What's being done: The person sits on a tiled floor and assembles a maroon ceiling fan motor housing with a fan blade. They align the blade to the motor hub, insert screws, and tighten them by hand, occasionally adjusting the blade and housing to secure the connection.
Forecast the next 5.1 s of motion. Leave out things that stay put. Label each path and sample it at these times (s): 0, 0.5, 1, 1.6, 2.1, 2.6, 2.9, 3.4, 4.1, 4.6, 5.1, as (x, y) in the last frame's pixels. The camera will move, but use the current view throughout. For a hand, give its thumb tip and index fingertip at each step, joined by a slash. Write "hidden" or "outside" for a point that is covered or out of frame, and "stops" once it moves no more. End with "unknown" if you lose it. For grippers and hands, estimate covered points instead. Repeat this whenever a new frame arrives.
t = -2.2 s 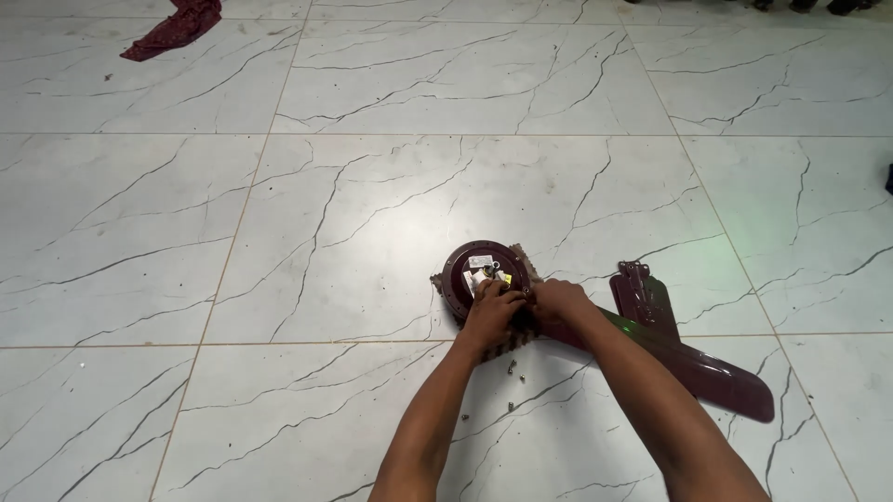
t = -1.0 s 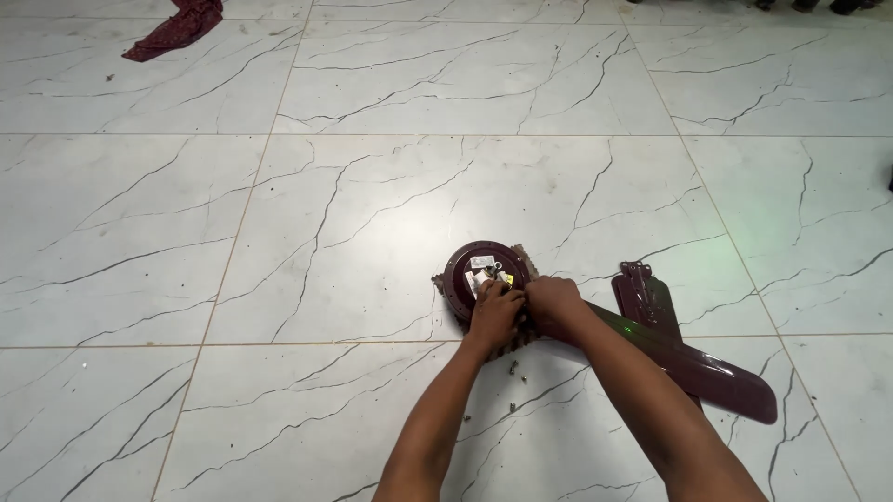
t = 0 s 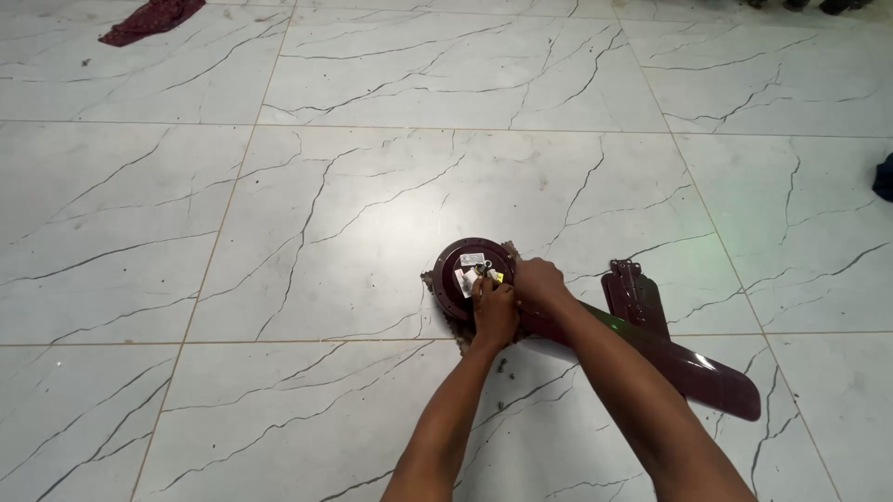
right hand: (522, 296)/(521, 265) (512, 283)/(514, 280) (518, 284)/(529, 285) (518, 296)/(525, 285) (527, 293)/(527, 280) (519, 283)/(531, 280) (523, 287)/(524, 271) (527, 295)/(520, 284) (522, 293)/(519, 286) (522, 298)/(516, 288) (525, 290)/(521, 273)

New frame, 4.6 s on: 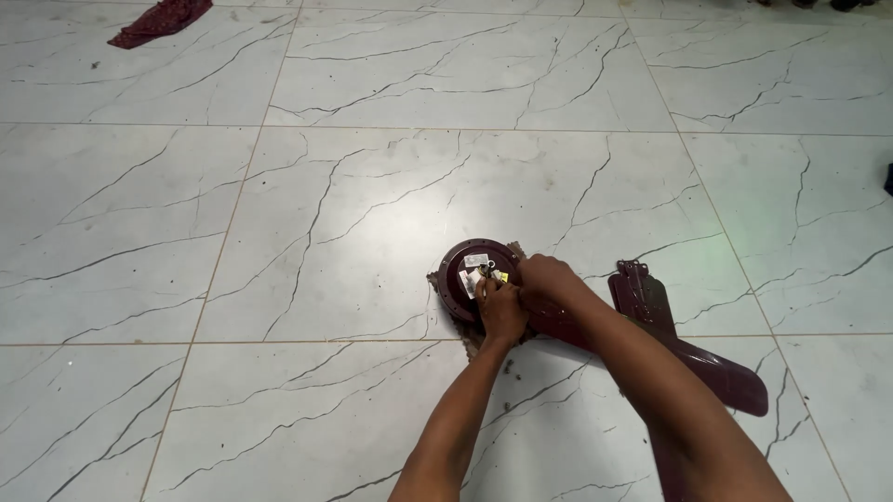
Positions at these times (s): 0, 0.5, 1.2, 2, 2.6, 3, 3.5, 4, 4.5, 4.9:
right hand: (527, 299)/(521, 289) (530, 292)/(526, 274) (525, 289)/(521, 263) (528, 303)/(524, 291) (519, 291)/(527, 276) (526, 302)/(520, 291) (525, 300)/(530, 279) (527, 297)/(523, 287) (527, 297)/(524, 252) (530, 291)/(530, 281)

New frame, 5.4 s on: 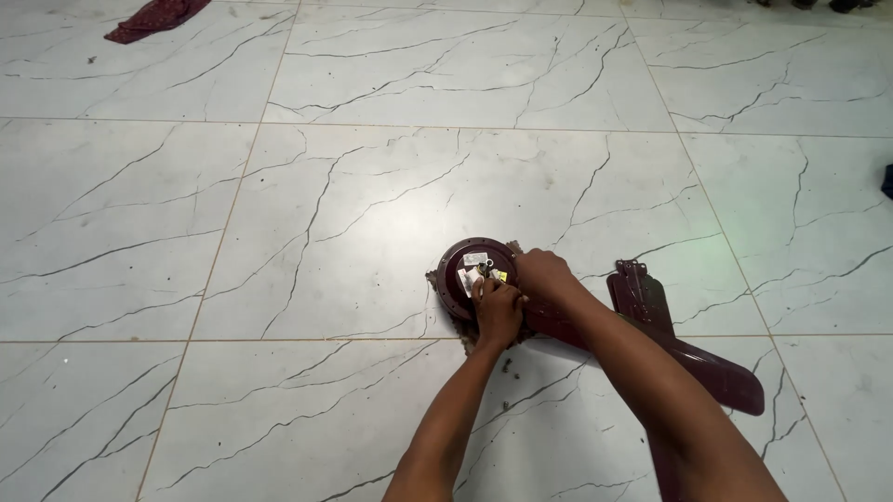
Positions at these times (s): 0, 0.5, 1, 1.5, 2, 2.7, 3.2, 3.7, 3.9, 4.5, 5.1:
right hand: (525, 287)/(526, 273) (526, 287)/(526, 274) (514, 289)/(516, 281) (524, 298)/(514, 287) (525, 304)/(520, 291) (527, 283)/(528, 274) (516, 295)/(522, 282) (528, 285)/(529, 277) (522, 296)/(520, 287) stops

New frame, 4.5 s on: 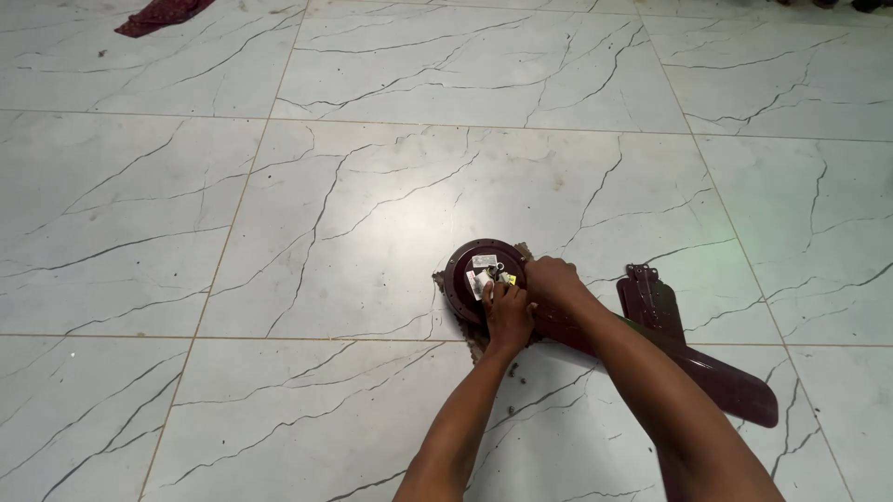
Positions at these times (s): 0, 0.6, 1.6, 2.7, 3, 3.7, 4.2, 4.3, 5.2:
left hand: (533, 306)/(526, 301) (532, 305)/(526, 301) (526, 302)/(529, 294) (519, 309)/(523, 289) (525, 313)/(522, 290) (525, 313)/(521, 299) (527, 329)/(526, 310) (522, 329)/(523, 318) (500, 410)/(509, 391)
right hand: (533, 300)/(537, 282) (531, 294)/(531, 285) (554, 293)/(561, 286) (527, 298)/(537, 294) (528, 303)/(537, 289) (534, 304)/(541, 292) (535, 321)/(545, 317) (533, 325)/(538, 329) (515, 401)/(527, 401)

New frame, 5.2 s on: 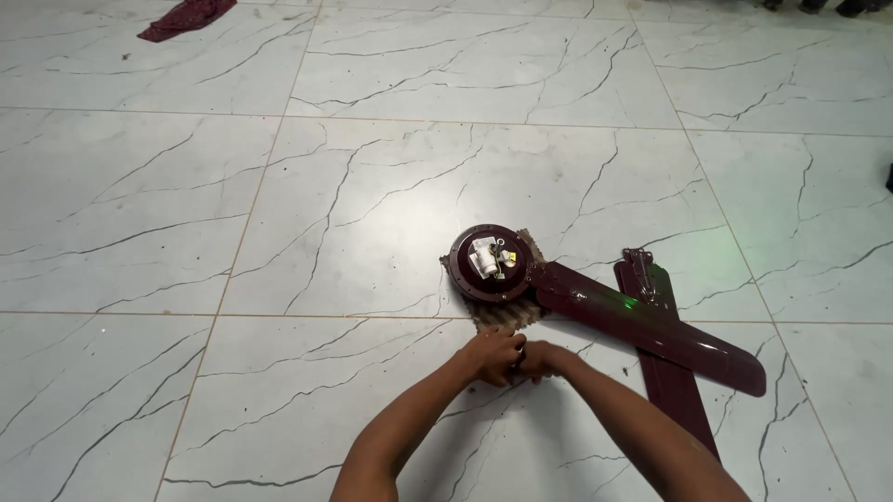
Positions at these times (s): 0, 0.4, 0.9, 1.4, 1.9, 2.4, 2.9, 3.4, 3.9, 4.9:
screwdriver: hidden hidden hidden hidden (523, 288) (469, 313) (468, 304) stops
left hand: (502, 381)/(509, 363) (523, 327)/(525, 325) (531, 290)/(537, 270) (538, 291)/(529, 272) (516, 308)/(511, 288) (466, 320)/(454, 315) (548, 320)/(546, 316) (557, 294)/(543, 291) (598, 262)/(597, 265) (637, 272)/(620, 263)
right hand: (516, 375)/(528, 376) (542, 329)/(544, 318) (546, 280)/(548, 259) (543, 278)/(543, 252) (549, 293)/(544, 266) (544, 310)/(553, 266) (558, 323)/(556, 261) (566, 322)/(558, 263) (595, 271)/(626, 246) (633, 277)/(657, 256)

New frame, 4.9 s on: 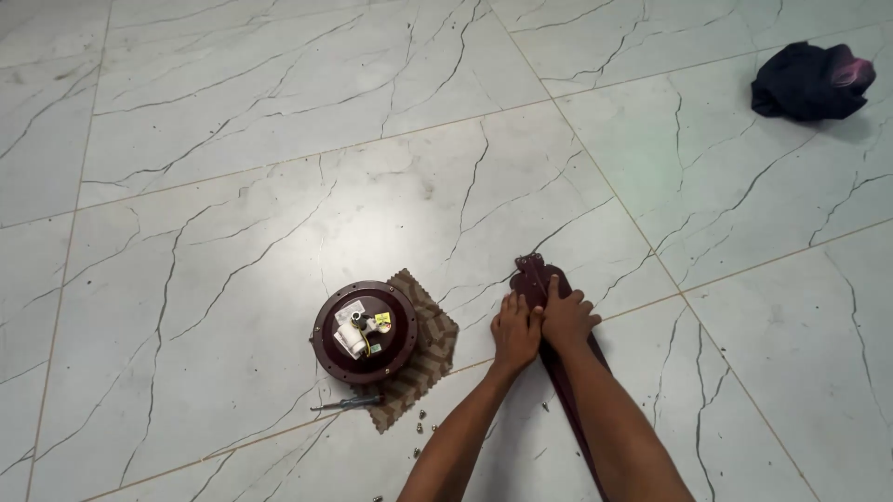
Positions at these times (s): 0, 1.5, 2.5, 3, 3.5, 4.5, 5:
maroon fan blade: (569, 374) (562, 463) stops
maroon fan motor housing: (364, 332) (364, 332) (385, 341) (386, 343) (383, 341) (388, 343) (390, 340)
left hand: (538, 309)/(521, 295) (429, 372)/(431, 358) (362, 348)/(372, 337) (365, 355)/(377, 346) (367, 346)/(375, 339) (366, 354)/(384, 325) (365, 376)/(373, 341)
right hand: (538, 308)/(558, 276) (440, 344)/(435, 318) (394, 350)/(390, 336) (398, 352)/(397, 340) (402, 364)/(387, 331) (380, 335)/(386, 323) (378, 330)/(386, 322)

